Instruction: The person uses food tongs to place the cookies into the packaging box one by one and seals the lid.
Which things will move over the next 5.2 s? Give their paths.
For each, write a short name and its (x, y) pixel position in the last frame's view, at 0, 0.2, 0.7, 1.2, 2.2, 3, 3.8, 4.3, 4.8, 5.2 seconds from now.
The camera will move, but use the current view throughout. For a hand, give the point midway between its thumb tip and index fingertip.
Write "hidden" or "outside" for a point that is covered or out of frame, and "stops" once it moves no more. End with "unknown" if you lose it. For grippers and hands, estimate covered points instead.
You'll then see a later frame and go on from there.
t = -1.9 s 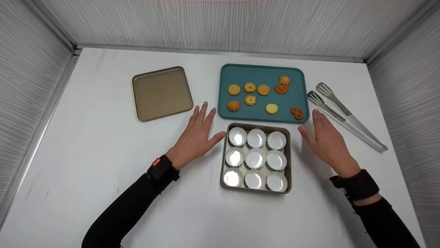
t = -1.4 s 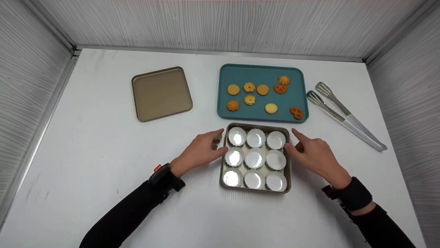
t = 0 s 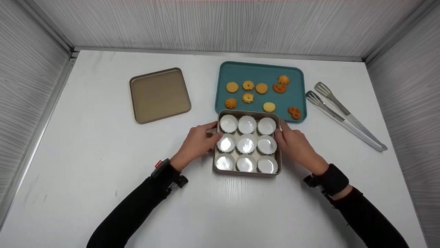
metal food tongs: (346, 118) (346, 118) (346, 118) (343, 117) (304, 107) (285, 106) (284, 106) (289, 106) (279, 116) (273, 125)
flower-shaped cookie with hole: (247, 98) (247, 98) (247, 98) (247, 98) (247, 98) (247, 98) (251, 95) (254, 92) (242, 103) (232, 118)
right hand: (273, 120) (277, 118) (336, 108) (345, 117) (310, 112) (287, 110) (287, 113) (290, 109) (285, 119) (279, 128)

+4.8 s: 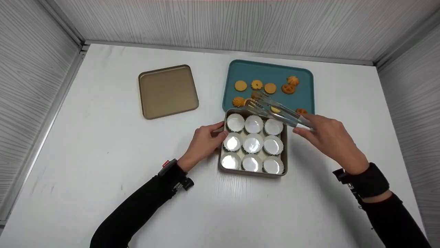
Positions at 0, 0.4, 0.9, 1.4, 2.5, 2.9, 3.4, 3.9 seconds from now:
metal food tongs: (289, 118) (282, 126) (277, 128) (278, 128) (306, 104) stops
flower-shaped cookie with hole: (251, 103) (240, 117) (235, 122) stops
right hand: (294, 121) (287, 130) (279, 128) (280, 129) (307, 107) (304, 108) stops

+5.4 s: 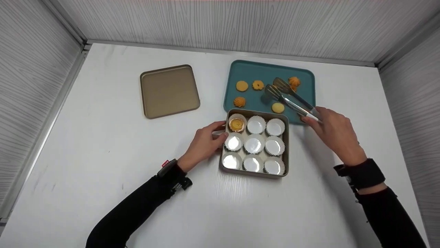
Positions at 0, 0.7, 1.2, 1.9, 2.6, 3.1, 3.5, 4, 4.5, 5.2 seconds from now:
metal food tongs: (306, 109) (302, 128) (298, 135) (295, 134) (299, 126) (298, 103) (291, 99) (289, 98) (289, 98) (298, 106)
round golden cookie: (272, 90) (261, 113) (257, 123) (256, 123) (254, 127) stops
right hand: (305, 112) (306, 133) (302, 139) (298, 137) (302, 129) (299, 106) (292, 103) (290, 105) (289, 107) (298, 115)

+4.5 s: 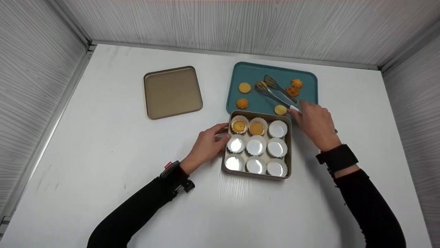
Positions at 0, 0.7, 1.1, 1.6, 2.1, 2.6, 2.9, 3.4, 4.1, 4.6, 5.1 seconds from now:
metal food tongs: (291, 101) (301, 108) (309, 114) (322, 125) (331, 138) (327, 140) (326, 139) (322, 137) (324, 120) (332, 100) (325, 100)
flower-shaped cookie with hole: (261, 86) (268, 89) (274, 93) (279, 104) (283, 118) (281, 126) (280, 128) (276, 131) stops
right hand: (291, 109) (301, 117) (309, 121) (321, 130) (332, 140) (330, 141) (328, 140) (324, 138) (326, 124) (331, 110) (324, 109)

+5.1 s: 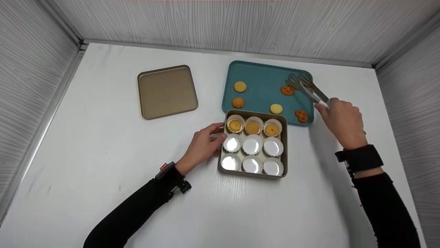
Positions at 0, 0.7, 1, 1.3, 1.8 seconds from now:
metal food tongs: (320, 99) (300, 98) (298, 97) (297, 97) (301, 98)
orange swirl cookie: (291, 82) (273, 82) (272, 81) (270, 82) (269, 84)
right hand: (319, 107) (300, 105) (298, 103) (297, 104) (300, 101)

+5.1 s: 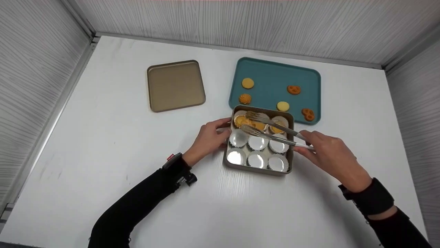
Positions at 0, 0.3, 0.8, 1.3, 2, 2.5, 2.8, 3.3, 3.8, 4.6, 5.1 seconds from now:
square metal tin with paper cups: (258, 141) (258, 141) (258, 141) (258, 141) (264, 142) (266, 140) stops
metal food tongs: (291, 137) (285, 140) (280, 141) (280, 142) (311, 119) (331, 108) (336, 109) (347, 120) (346, 124) (335, 120) (332, 119)
flower-shaped cookie with hole: (240, 121) (240, 121) (240, 121) (240, 121) (246, 122) (247, 121) stops
orange swirl cookie: (247, 123) (242, 132) (239, 136) (238, 137) (242, 140) (244, 138) stops
brown pretzel-shaped cookie: (308, 114) (308, 114) (308, 114) (308, 114) (308, 114) (308, 114) (308, 114) (308, 114) (311, 108) (300, 100) (301, 98)
left hand: (228, 121) (228, 121) (229, 121) (228, 121) (234, 122) (236, 120) stops
right hand: (293, 140) (288, 143) (283, 143) (282, 143) (310, 124) (331, 113) (335, 113) (347, 125) (347, 131) (334, 124) (332, 123)

